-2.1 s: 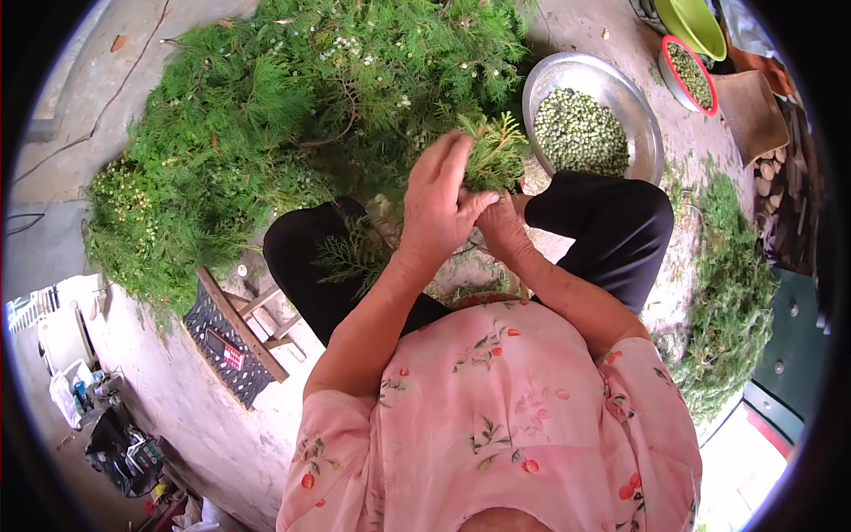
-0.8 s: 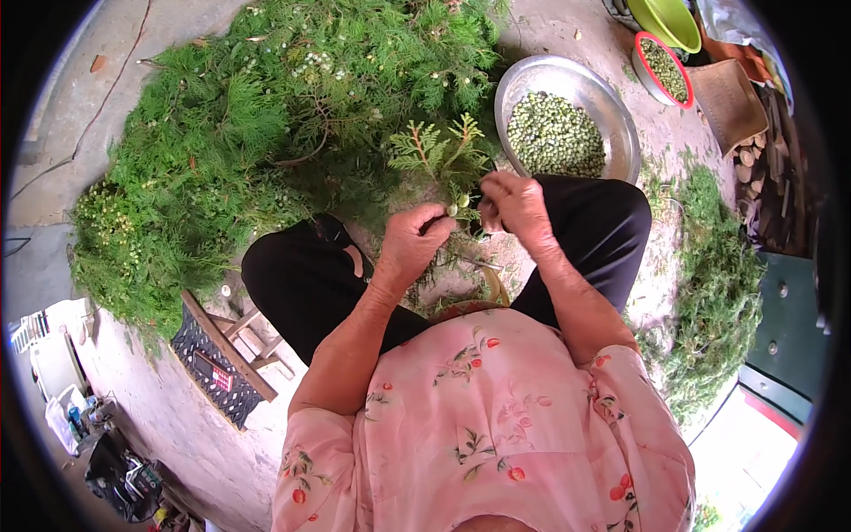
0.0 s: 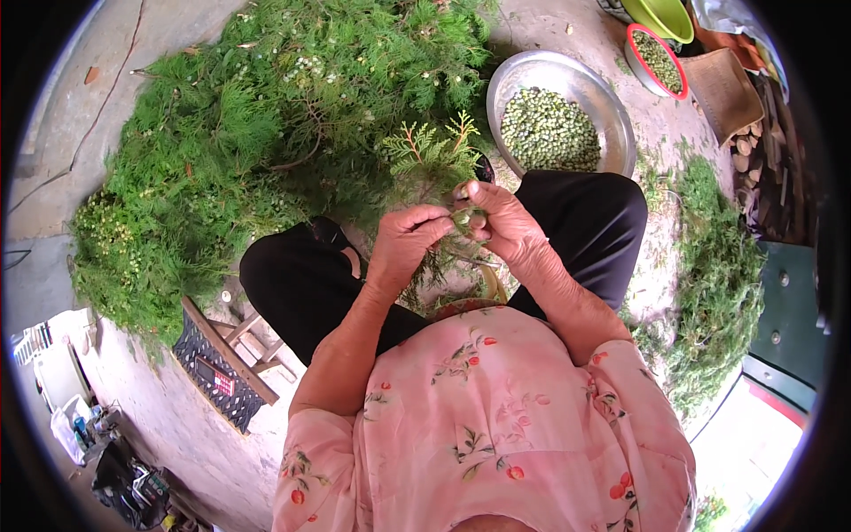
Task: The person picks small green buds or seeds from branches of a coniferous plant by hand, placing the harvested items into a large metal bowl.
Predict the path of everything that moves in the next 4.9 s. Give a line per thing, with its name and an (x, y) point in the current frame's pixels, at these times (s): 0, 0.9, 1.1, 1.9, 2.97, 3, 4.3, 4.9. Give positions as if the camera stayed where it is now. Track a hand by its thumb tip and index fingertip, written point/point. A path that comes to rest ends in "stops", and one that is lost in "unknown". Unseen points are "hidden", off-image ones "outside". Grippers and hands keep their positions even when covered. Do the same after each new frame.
forked green conifer branch: (439, 193) (411, 200) (407, 195) (385, 187) (385, 183) (384, 183) (378, 192) (386, 133)
left hand: (447, 222)/(448, 219) (392, 192)/(397, 190) (380, 185)/(386, 188) (345, 198)/(354, 202) (398, 203)/(392, 201) (397, 201)/(393, 200) (338, 144)/(359, 157) (233, 52)/(279, 29)
right hand: (470, 182)/(462, 194) (579, 123)/(564, 120) (516, 155)/(508, 152) (395, 199)/(391, 194) (404, 215)/(405, 209) (405, 216)/(405, 209) (469, 200)/(466, 183) (440, 205)/(433, 193)

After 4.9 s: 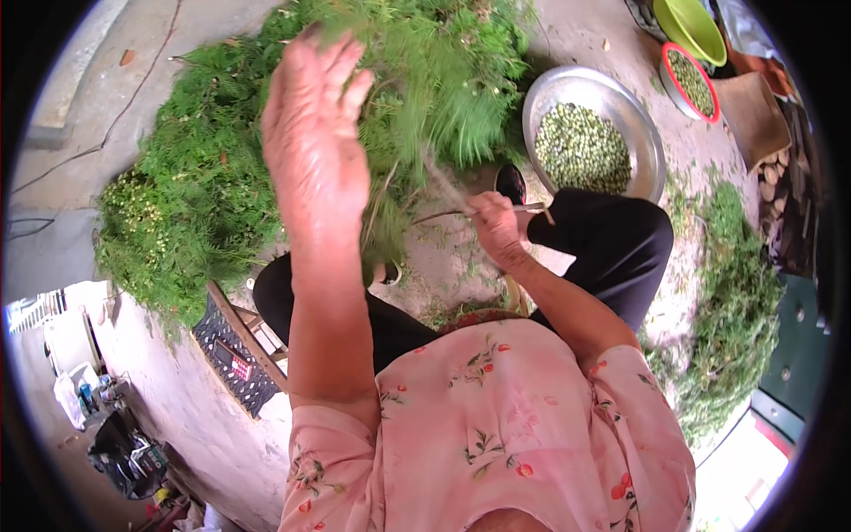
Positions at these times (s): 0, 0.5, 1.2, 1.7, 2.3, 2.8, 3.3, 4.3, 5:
forked green conifer branch: (423, 140) (535, 56) (590, 65) (689, 137) (689, 275) (645, 324) (772, 394) hidden hidden
left hand: (284, 55)/(327, 35) (286, 179)/(295, 170) (350, 166)/(358, 158) (376, 160)/(380, 157) (439, 183)/(439, 186) (448, 192)/(444, 190) (450, 194)/(448, 193) (448, 203)/(446, 198) (465, 166)/(469, 162)
right hand: (471, 214)/(466, 202) (584, 125)/(578, 125) (648, 110)/(643, 109) (716, 204)/(711, 203) (667, 330)/(658, 331) (637, 357)/(631, 357) (735, 445)/(735, 449) (680, 275)/(678, 268) (682, 228)/(684, 223)

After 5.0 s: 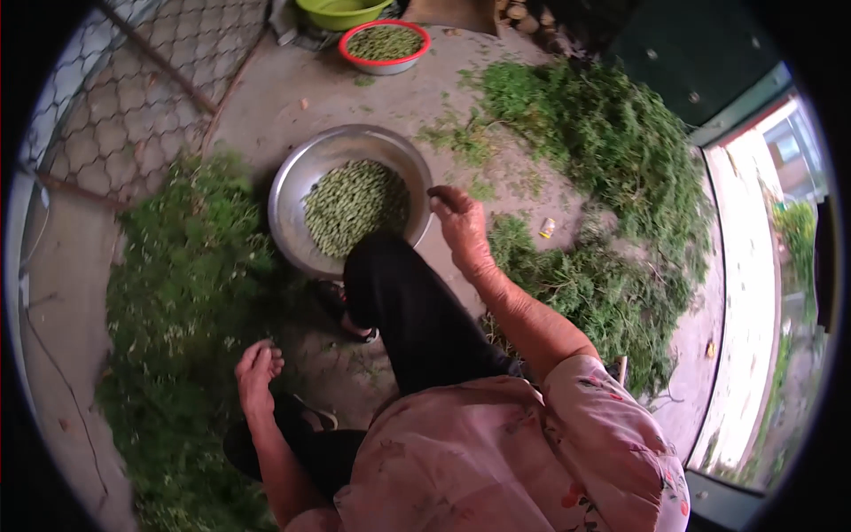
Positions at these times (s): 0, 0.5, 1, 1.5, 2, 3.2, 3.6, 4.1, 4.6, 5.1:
conifer branch with curved stem and buds: (202, 368) (202, 368) (202, 368) (202, 368) (202, 368) (202, 368) (202, 368) (190, 356) (197, 356) (197, 344)
left hand: (266, 349)/(269, 341) (174, 389)/(177, 385) (180, 424)/(181, 412) (176, 427)/(177, 412) (176, 417)/(180, 404) (288, 370)/(285, 377) (272, 362)/(265, 365) (208, 382)/(196, 379) (211, 372)/(218, 374) (219, 364)/(219, 368)
right hand: (433, 200)/(434, 191) (276, 272)/(273, 269) (350, 339)/(347, 331) (324, 312)/(323, 307) (295, 278)/(293, 276) (308, 223)/(310, 209) (237, 345)/(227, 341) (194, 344)/(191, 340) (167, 345)/(167, 338) (174, 325)/(175, 317)

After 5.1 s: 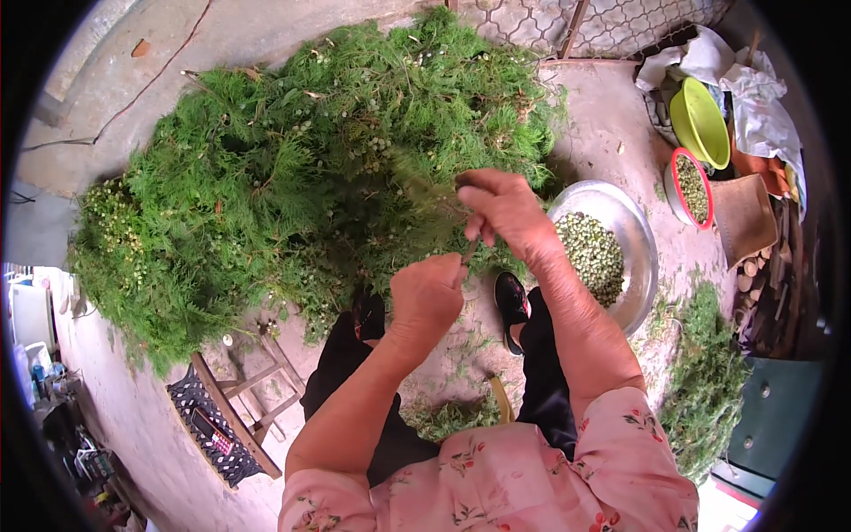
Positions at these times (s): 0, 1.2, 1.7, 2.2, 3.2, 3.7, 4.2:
conifer branch with curved stem and buds: (439, 213) (442, 250) (442, 252) (442, 257) (448, 269) stops
left hand: (461, 270)/(455, 272) (442, 226)/(448, 223) (452, 227)/(456, 224) (451, 232)/(455, 229) (457, 240)/(456, 244) (463, 240)/(465, 239) (457, 240)/(457, 248)
right hand: (473, 184)/(470, 173) (473, 190)/(460, 167) (468, 184)/(455, 194) (469, 194)/(451, 196) (451, 220)/(445, 218) (463, 193)/(455, 214) (445, 218)/(441, 216)

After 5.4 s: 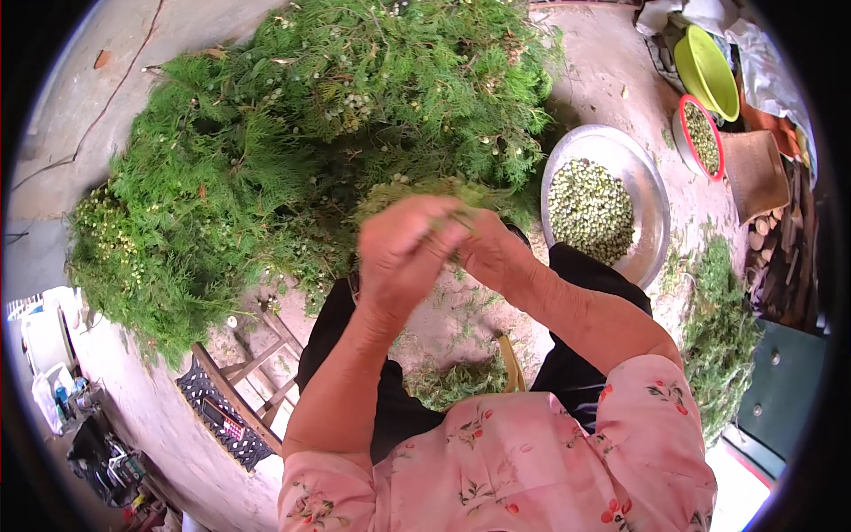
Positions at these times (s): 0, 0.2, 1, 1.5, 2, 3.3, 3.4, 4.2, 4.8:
conifer branch with curved stem and buds: (432, 213) (412, 202) (399, 182) (402, 201) (407, 205) (412, 201) (411, 201) (404, 208) (411, 202)
left hand: (467, 227)/(465, 209) (512, 268)/(510, 232) (343, 153)/(343, 152) (364, 164)/(365, 164) (414, 175)/(408, 187) (423, 171)/(410, 162) (420, 168)/(406, 158) (412, 185)/(394, 167) (400, 184)/(401, 203)
right hand: (451, 202)/(436, 225) (467, 205)/(455, 206) (457, 222)/(457, 208) (501, 142)/(496, 126) (415, 175)/(421, 140) (443, 144)/(438, 147) (443, 145)/(439, 149) (435, 148)/(424, 159) (457, 148)/(432, 154)

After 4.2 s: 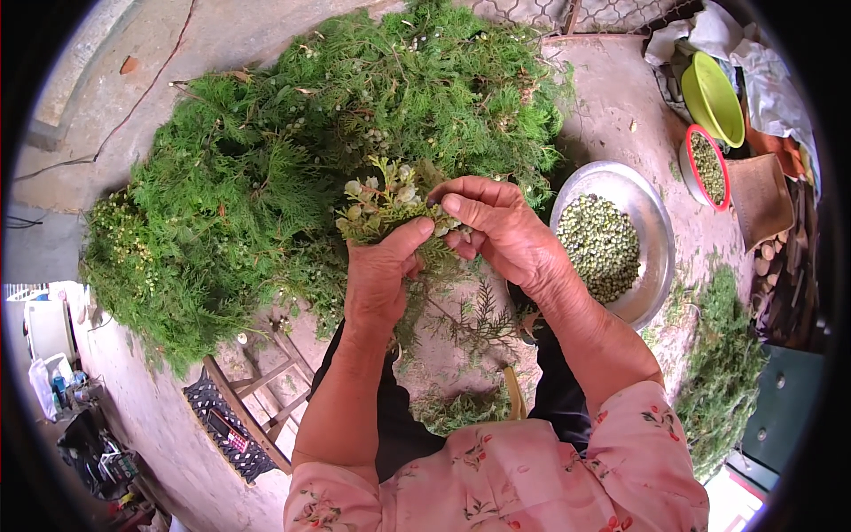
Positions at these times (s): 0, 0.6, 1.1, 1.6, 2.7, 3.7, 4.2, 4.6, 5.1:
conifer branch with curved stem and buds: (419, 246) (425, 242) (424, 242) (424, 240) (430, 242) (512, 299) (540, 357) (512, 435) (466, 431)
left hand: (426, 225)/(410, 206) (416, 224)/(416, 241) (417, 227)/(426, 230) (425, 213)/(444, 222) (452, 231)/(443, 211) (516, 282)/(513, 261) (557, 346)/(551, 322) (552, 410)/(543, 406) (484, 429)/(504, 409)
right hand: (448, 193)/(438, 201) (468, 195)/(446, 198) (470, 200)/(448, 200) (470, 185)/(452, 183) (478, 188)/(460, 179) (574, 259)/(554, 251) (666, 270)/(672, 249) (588, 410)/(575, 392) (602, 369)/(592, 365)

